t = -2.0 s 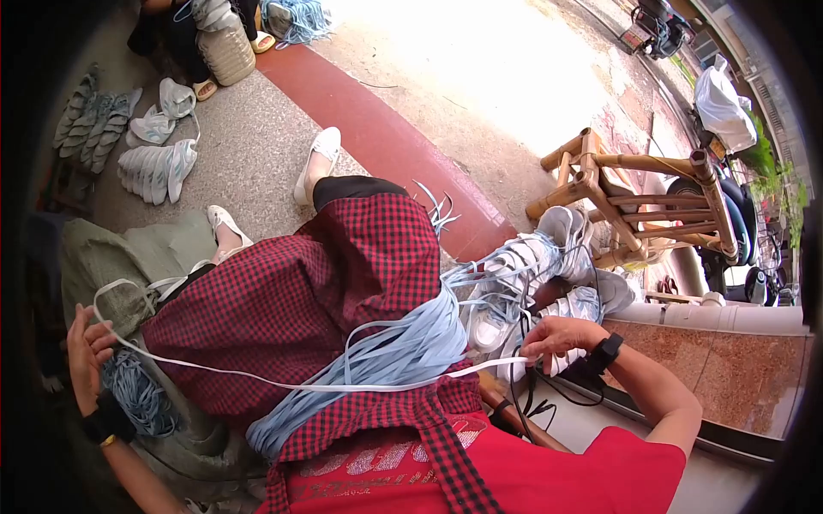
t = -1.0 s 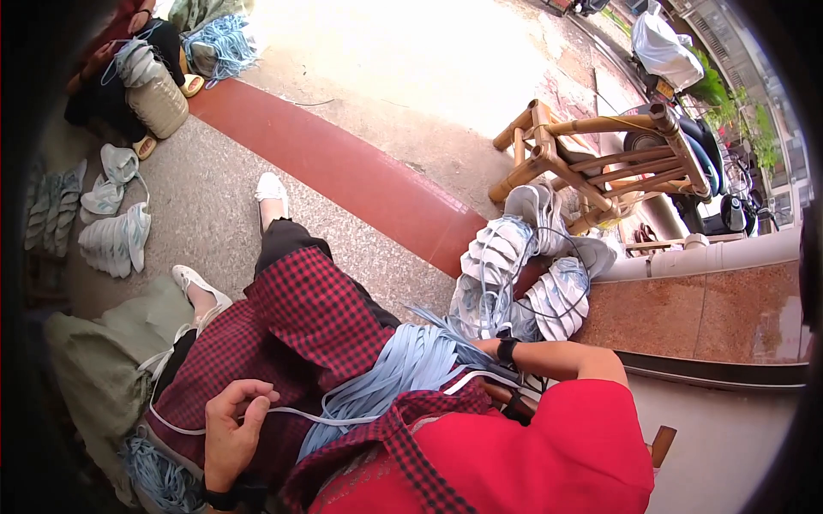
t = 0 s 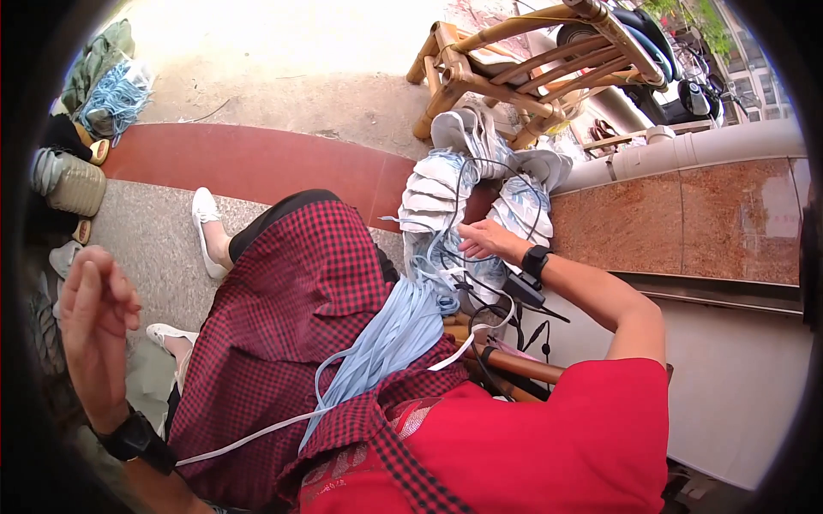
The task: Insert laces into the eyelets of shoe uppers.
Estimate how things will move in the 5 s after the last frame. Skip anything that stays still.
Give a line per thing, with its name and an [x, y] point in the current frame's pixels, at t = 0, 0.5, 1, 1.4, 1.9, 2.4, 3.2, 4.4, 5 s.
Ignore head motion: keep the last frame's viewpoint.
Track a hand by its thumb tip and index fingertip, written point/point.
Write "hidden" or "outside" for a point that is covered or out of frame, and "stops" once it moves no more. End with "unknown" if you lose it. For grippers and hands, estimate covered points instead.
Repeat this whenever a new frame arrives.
stack of white-and-blue shoe uppers: [436, 199] [436, 199] [436, 199] [413, 205] [422, 235] [398, 239] [383, 251] [374, 258] [373, 253]
left hand: [87, 264]/[108, 255] [226, 237]/[244, 241] [382, 90]/[392, 101] [412, 96]/[412, 106] [425, 136]/[410, 114] [395, 188]/[383, 146] [355, 212]/[339, 153] [341, 185]/[307, 188] [328, 189]/[297, 168]
right hand: [458, 226]/[459, 241] [528, 246]/[525, 251] [474, 127]/[481, 149] [471, 117]/[468, 126] [395, 196]/[399, 198] [458, 203]/[451, 199] [450, 236]/[455, 234] [450, 246]/[438, 254] [432, 237]/[413, 248]

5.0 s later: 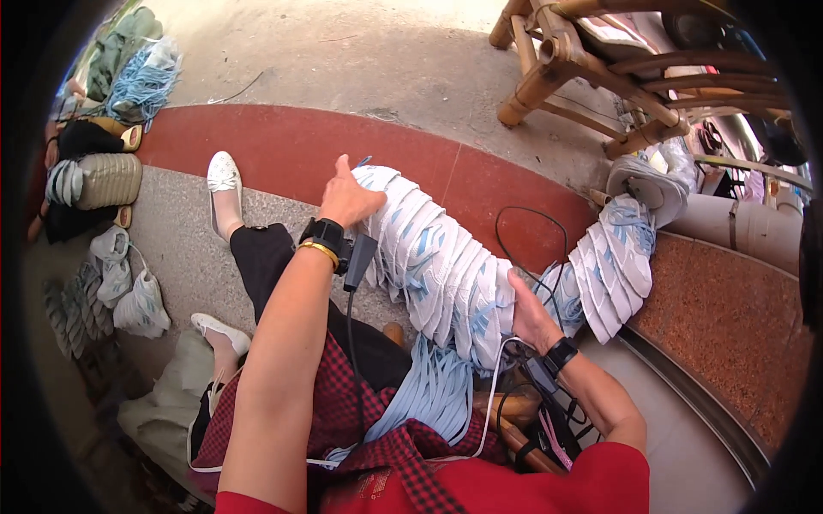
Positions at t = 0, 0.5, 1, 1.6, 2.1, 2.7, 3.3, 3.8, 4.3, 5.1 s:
stack of white-and-blue shoe uppers: [435, 263] [364, 274] [373, 278] [354, 262] stops
stack of white-and-blue shoe uppers: [615, 263] [615, 263] [615, 263] [615, 263] [615, 263] [606, 265] [593, 283] [517, 315] [498, 313] [506, 317]
left hand: [377, 196]/[342, 162] [292, 248]/[282, 245] [290, 216]/[279, 210] [562, 249]/[560, 229] [455, 256]/[456, 248] [433, 259]/[436, 253] [477, 280]/[474, 250] [504, 281]/[474, 209] [487, 298]/[453, 226] [496, 297]/[469, 239]
right hand: [505, 273]/[481, 276] [412, 279]/[408, 273] [504, 256]/[505, 241] [522, 358]/[521, 366] [645, 206]/[672, 164] [666, 208]/[669, 204] [644, 284]/[656, 248] [533, 365]/[522, 315] [566, 284]/[559, 315] [564, 323]/[558, 335]

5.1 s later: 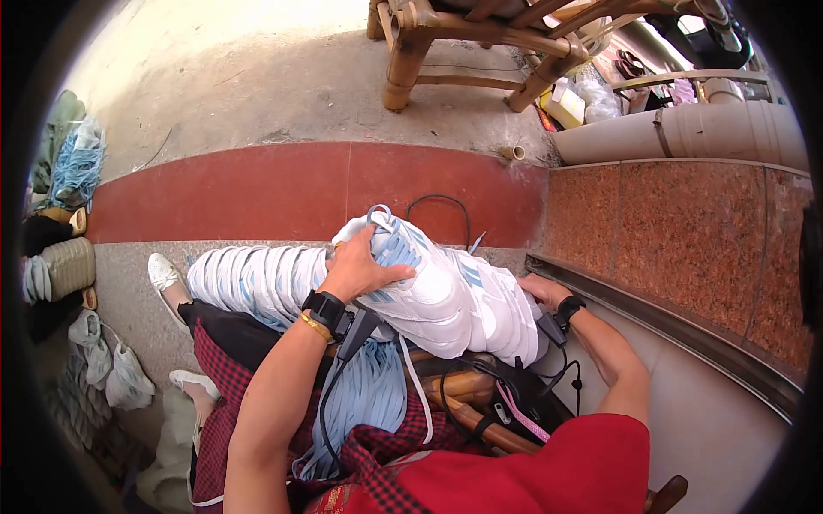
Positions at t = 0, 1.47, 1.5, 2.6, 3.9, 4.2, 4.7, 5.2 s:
stack of white-and-blue shoe uppers: [444, 293] [234, 180] [240, 179] [209, 196] [245, 197] stops
left hand: [411, 275]/[374, 227] [169, 204]/[157, 193] [173, 185]/[160, 172] [219, 221]/[196, 221] [189, 260]/[187, 237] [182, 264]/[186, 236] [174, 284]/[169, 268] [140, 420]/[140, 385]
right hand: [507, 282]/[507, 296] [303, 194]/[303, 176] [301, 194]/[301, 176] [249, 133]/[259, 142] [320, 226]/[308, 209] [320, 212]/[310, 193] [374, 217]/[368, 207] [434, 277]/[427, 275]

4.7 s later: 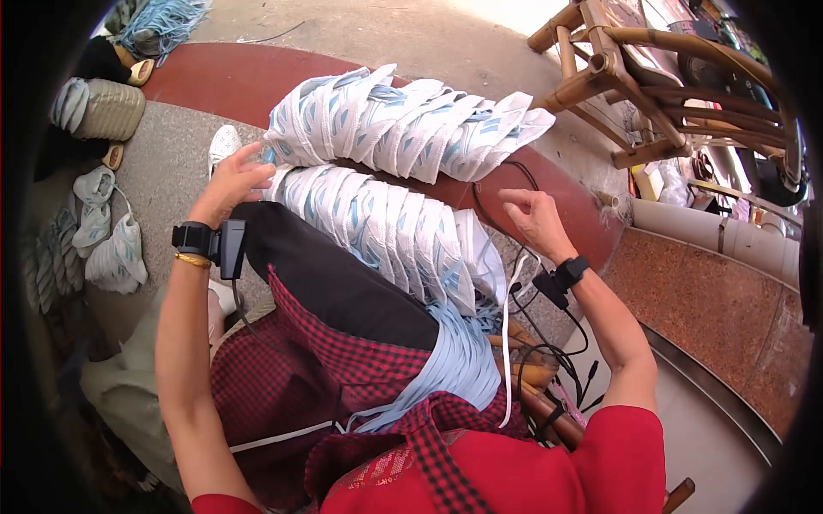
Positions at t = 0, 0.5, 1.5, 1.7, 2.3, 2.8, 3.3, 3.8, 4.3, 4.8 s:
long white lace: [505, 353] [497, 364] [480, 482] outside [362, 272] [601, 506] [488, 305] [590, 259] [530, 232] [531, 214]
left hand: [271, 166]/[262, 150] [183, 306]/[202, 256] [491, 301]/[492, 248] [327, 330]/[368, 352] unknown
right hand: [510, 205]/[505, 193] [526, 279]/[519, 275] [515, 230]/[491, 220] [531, 220]/[519, 216] [637, 203]/[632, 212] [579, 214]/[571, 191] [540, 301]/[550, 312] [506, 270]/[482, 276] [537, 223]/[528, 230] [467, 238]/[459, 244]

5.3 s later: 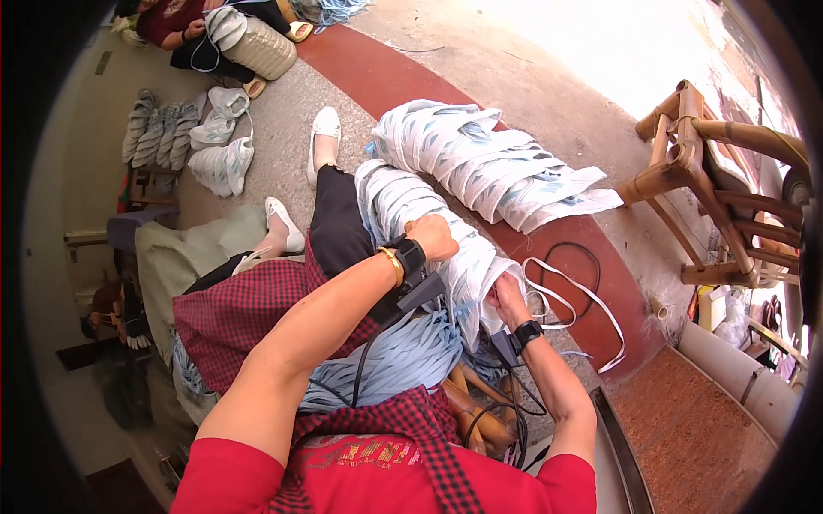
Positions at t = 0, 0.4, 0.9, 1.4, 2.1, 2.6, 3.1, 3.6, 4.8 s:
long white lace: [566, 279] [562, 275] [572, 279] [556, 275] [576, 282] [585, 285] [585, 290] [414, 178] [530, 264]
stack of white-and-blue shoe uppers: [440, 244] [435, 243] [450, 237] [405, 236] [422, 214] [446, 228] [435, 221] hidden [385, 217]
left hand: [447, 243]/[431, 243] [436, 247]/[426, 240] [444, 239]/[432, 221] [433, 227]/[430, 226] [485, 254]/[482, 260] [490, 259]/[486, 258] [495, 252]/[497, 246] [403, 130]/[415, 141] [367, 145]/[370, 150]
right hand: [492, 268]/[483, 274] [484, 266]/[471, 263] [486, 265]/[476, 259] [489, 268]/[479, 262] unknown

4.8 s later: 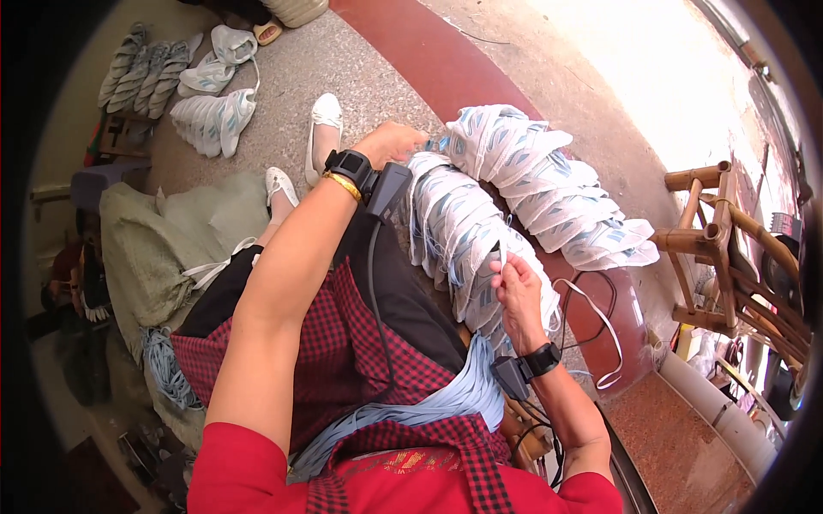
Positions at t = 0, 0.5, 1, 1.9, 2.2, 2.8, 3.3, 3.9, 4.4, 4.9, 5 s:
long white lace: [585, 302] [594, 311] [585, 299] hidden hidden [394, 142] [473, 218] [601, 309] [615, 306] [407, 80] [412, 82]
stack of white-and-blue shoe uppers: [465, 238] [475, 235] [462, 227] [475, 212] [491, 224] [469, 235] [487, 247] [495, 259] [479, 248] [471, 234] [471, 234]
left hand: [428, 135]/[422, 139] [419, 157]/[405, 161] [406, 184]/[406, 183] [448, 192]/[445, 193] [450, 174]/[447, 170] [399, 110]/[401, 113] [458, 221]/[452, 223] [464, 215]/[457, 216] [472, 222]/[456, 217] [426, 44]/[426, 52] [427, 55]/[425, 60]
right hand: [506, 261]/[500, 253] [473, 229]/[460, 223] [476, 215]/[457, 213] [281, 152]/[268, 169] [448, 218]/[428, 227] [493, 247]/[476, 238] [453, 207]/[444, 207] [587, 299]/[566, 313] [490, 279]/[492, 270] [563, 259]/[566, 256] [571, 216]/[571, 207]

